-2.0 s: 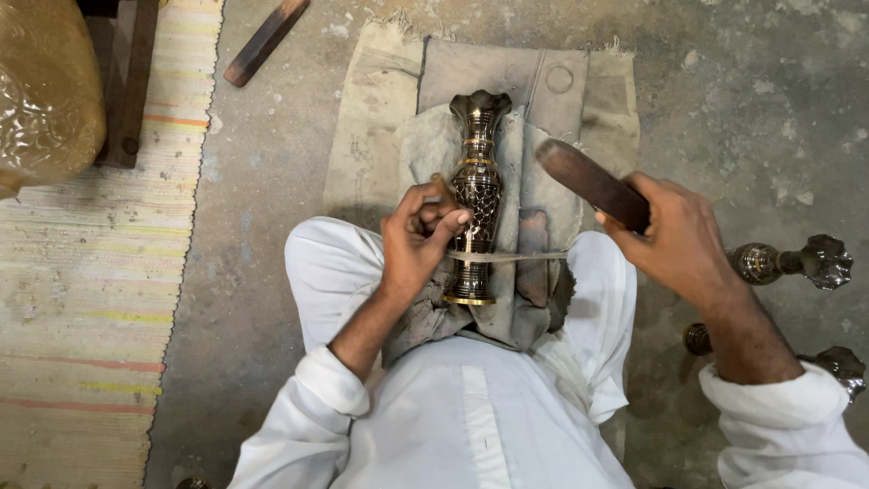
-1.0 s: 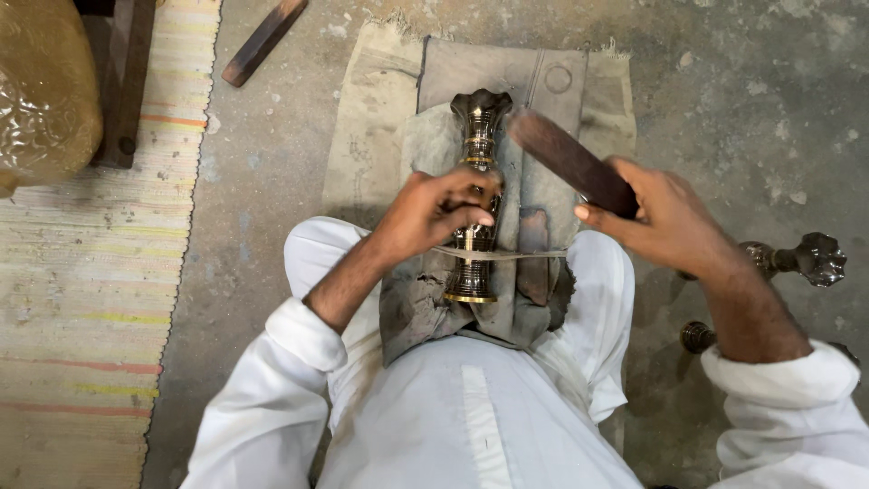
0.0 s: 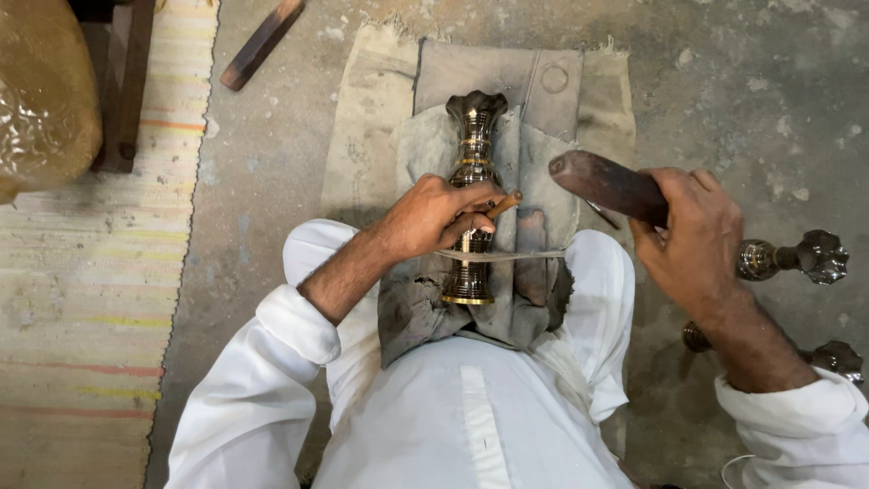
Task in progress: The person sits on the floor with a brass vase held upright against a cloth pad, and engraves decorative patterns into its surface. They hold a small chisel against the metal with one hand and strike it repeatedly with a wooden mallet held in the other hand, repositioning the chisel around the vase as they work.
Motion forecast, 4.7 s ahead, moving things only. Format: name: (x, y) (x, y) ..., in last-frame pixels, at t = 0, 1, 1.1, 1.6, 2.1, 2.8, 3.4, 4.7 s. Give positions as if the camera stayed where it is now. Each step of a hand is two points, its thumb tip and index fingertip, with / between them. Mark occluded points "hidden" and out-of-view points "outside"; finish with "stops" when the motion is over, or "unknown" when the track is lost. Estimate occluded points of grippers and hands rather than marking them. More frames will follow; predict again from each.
long dark wooden mallet: (635, 196) (636, 191) (636, 191) (613, 184) (629, 177) (629, 159) (632, 178) (600, 136)
small orange-brown chisel: (498, 209) (497, 209) (495, 210) (483, 211) (482, 211) (486, 209) (484, 212) (454, 214)
left hand: (490, 224)/(497, 198) (482, 225)/(496, 197) (475, 224)/(494, 198) (481, 232)/(489, 194) (478, 231)/(484, 193) (466, 227)/(485, 190) (466, 227)/(484, 197) (474, 222)/(453, 203)
right hand: (632, 211)/(639, 179) (638, 209)/(648, 174) (640, 210)/(645, 186) (609, 204)/(621, 177) (615, 187)/(613, 161) (610, 177)/(626, 151) (621, 183)/(619, 157) (592, 148)/(570, 124)

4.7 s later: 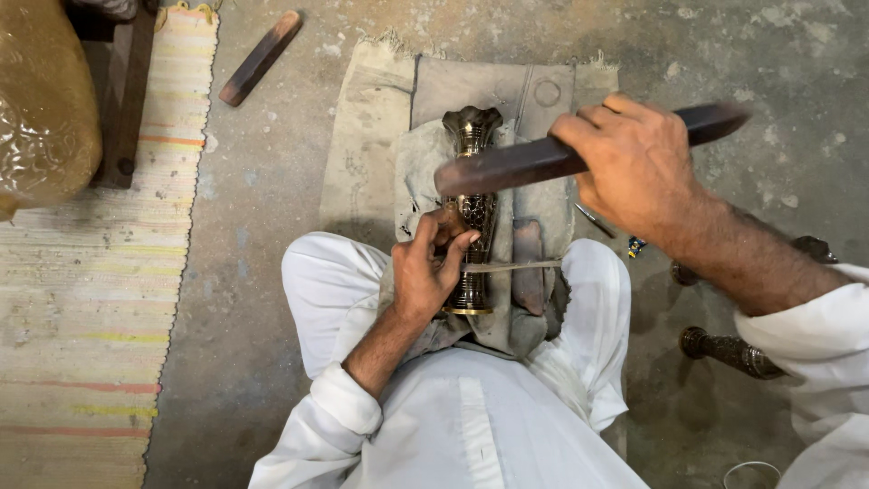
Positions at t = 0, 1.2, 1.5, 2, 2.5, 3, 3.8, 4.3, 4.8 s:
long dark wooden mallet: (593, 148) (574, 132) (611, 132) (615, 158) (626, 177) (609, 163) (630, 184) (613, 215) (616, 194)
small orange-brown chisel: (452, 225) (453, 222) (454, 223) (452, 215) (486, 212) (486, 210) (484, 215) (502, 220) (500, 218)
left hand: (471, 233)/(451, 214) (471, 234)/(452, 207) (473, 237)/(454, 213) (466, 226)/(448, 197) (489, 234)/(480, 200) (488, 232)/(477, 198) (489, 236)/(484, 202) (498, 240)/(494, 214) (499, 238)/(490, 213)
right hand: (586, 160)/(564, 136) (570, 156)/(562, 120) (589, 141)/(567, 129) (607, 180)/(585, 147) (621, 183)/(616, 162) (593, 182)/(608, 160) (621, 198)/(609, 171) (601, 227)/(608, 204) (604, 212)/(620, 191)

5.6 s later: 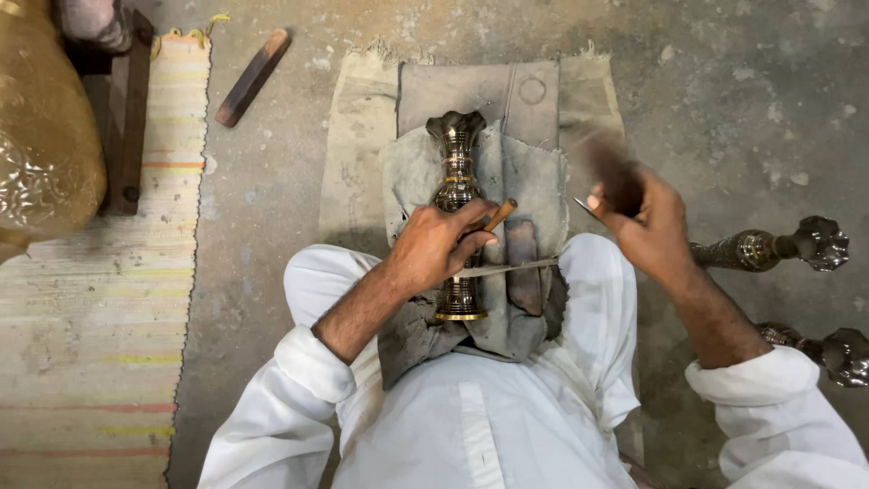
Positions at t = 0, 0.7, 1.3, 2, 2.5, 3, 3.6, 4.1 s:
long dark wooden mallet: (619, 181) (622, 211) (581, 302) (581, 288) (605, 274) (591, 246) (616, 176) (617, 190)
small orange-brown chisel: (497, 219) (486, 222) (522, 296) (435, 194) (489, 170) (492, 188) (499, 185) (499, 187)
left hand: (496, 238)/(490, 214) (489, 240)/(489, 208) (521, 314)/(523, 289) (444, 219)/(439, 187) (489, 196)/(485, 161) (490, 210)/(495, 178) stops
right hand: (596, 207)/(610, 185) (617, 223)/(616, 196) (557, 273)/(548, 278) (558, 266)/(559, 275) (589, 264)/(577, 255) (573, 266)/(569, 246) (612, 193)/(627, 169) (616, 201)/(622, 177)

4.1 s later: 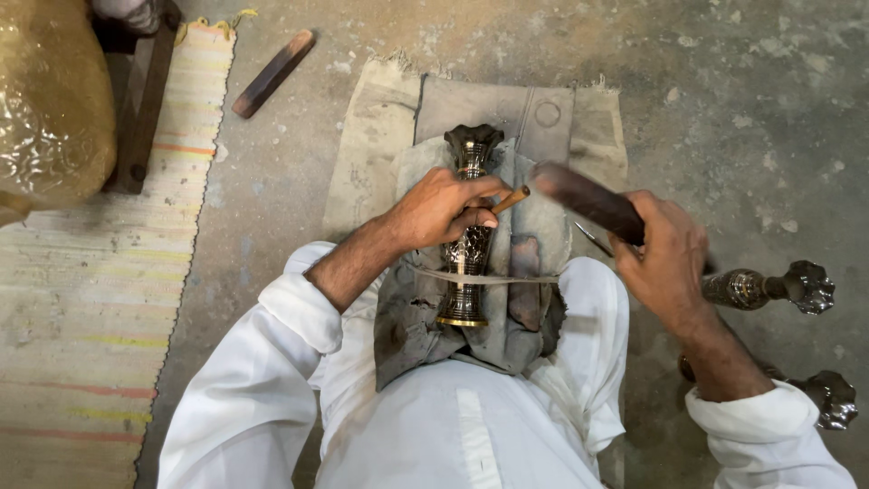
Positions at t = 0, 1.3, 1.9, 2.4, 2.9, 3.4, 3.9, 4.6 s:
long dark wooden mallet: (619, 217) (624, 229) (650, 212) (608, 248) (619, 200) (620, 181) (629, 205) (627, 213)
small orange-brown chisel: (506, 202) (508, 212) (513, 207) (491, 193) (495, 205) (500, 207) (499, 212) (499, 214)
right hand: (618, 227)/(625, 205) (628, 240)/(635, 216) (626, 232)/(653, 220) (598, 269)/(609, 246) (612, 212)/(619, 191) (617, 201)/(631, 185) (620, 213)/(624, 194) (623, 220)/(624, 199)

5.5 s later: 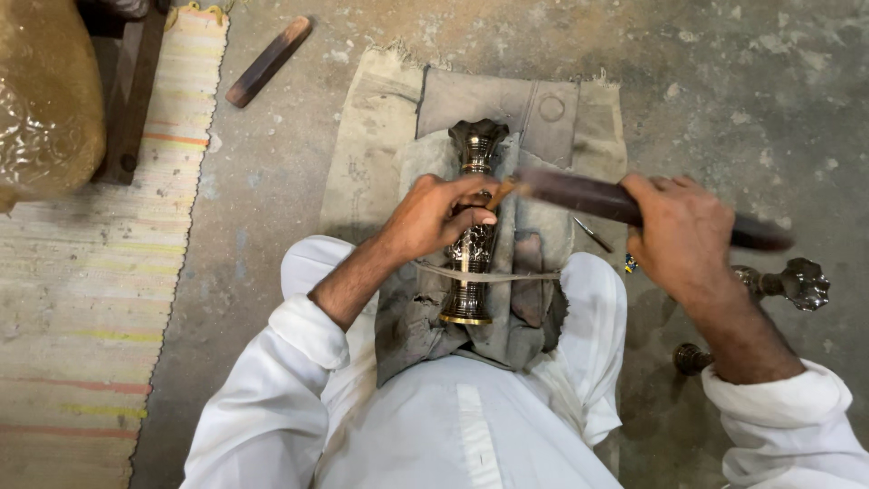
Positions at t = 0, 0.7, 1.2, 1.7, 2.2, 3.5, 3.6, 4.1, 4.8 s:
long dark wooden mallet: (652, 209) (607, 181) (624, 185) (625, 183) (628, 166) (604, 175) (611, 176) (604, 145) (606, 150)
small orange-brown chisel: (498, 196) (492, 206) (491, 209) (498, 206) (499, 206) (485, 213) stops
left hand: (493, 218)/(498, 183) (491, 228)/(488, 193) (492, 227)/(488, 194) (493, 228)/(491, 195) (494, 225)/(494, 192) (488, 232)/(475, 201) (487, 231)/(475, 199) stops
right hand: (635, 228)/(632, 194) (605, 195)/(611, 174) (618, 196)/(614, 176) (616, 185)/(616, 173) (615, 197)/(635, 181) (604, 181)/(601, 165) (610, 184)/(601, 168) (586, 174)/(601, 152) (601, 174)/(615, 153)

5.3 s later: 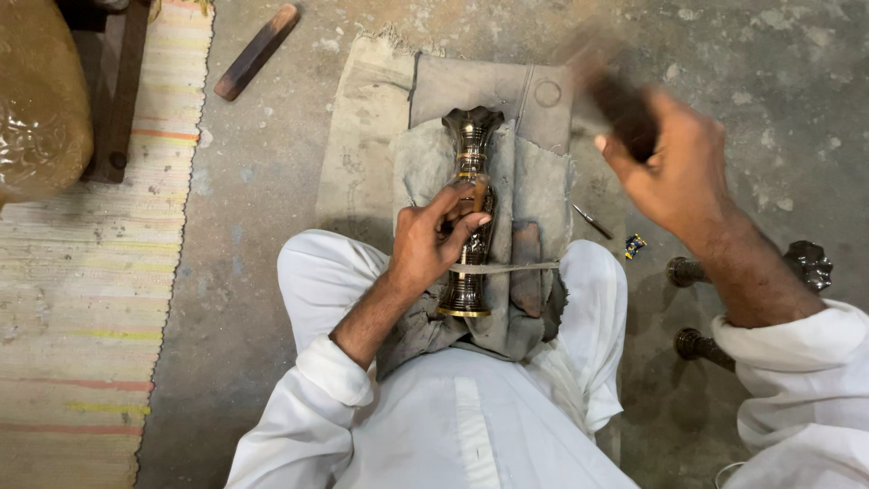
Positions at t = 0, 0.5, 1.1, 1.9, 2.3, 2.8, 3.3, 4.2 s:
long dark wooden mallet: (625, 109) (614, 177) (607, 176) (626, 170) (635, 173) (616, 172) (641, 149) (482, 337)
small orange-brown chisel: (478, 198) (489, 209) (482, 217) (476, 222) (479, 224) (481, 217) (476, 210) (433, 239)
left hand: (485, 217)/(471, 183) (492, 228)/(478, 204) (486, 232)/(471, 212) (484, 230)/(468, 216) (484, 232)/(471, 215) (484, 232)/(470, 215) (482, 227)/(469, 207) (456, 248)/(440, 239)
right hand: (606, 149)/(622, 127) (611, 188)/(606, 173) (604, 182)/(604, 169) (618, 175)/(611, 165) (633, 179)/(619, 164) (619, 183)/(615, 173) (632, 172)/(648, 149) (485, 340)/(483, 313)

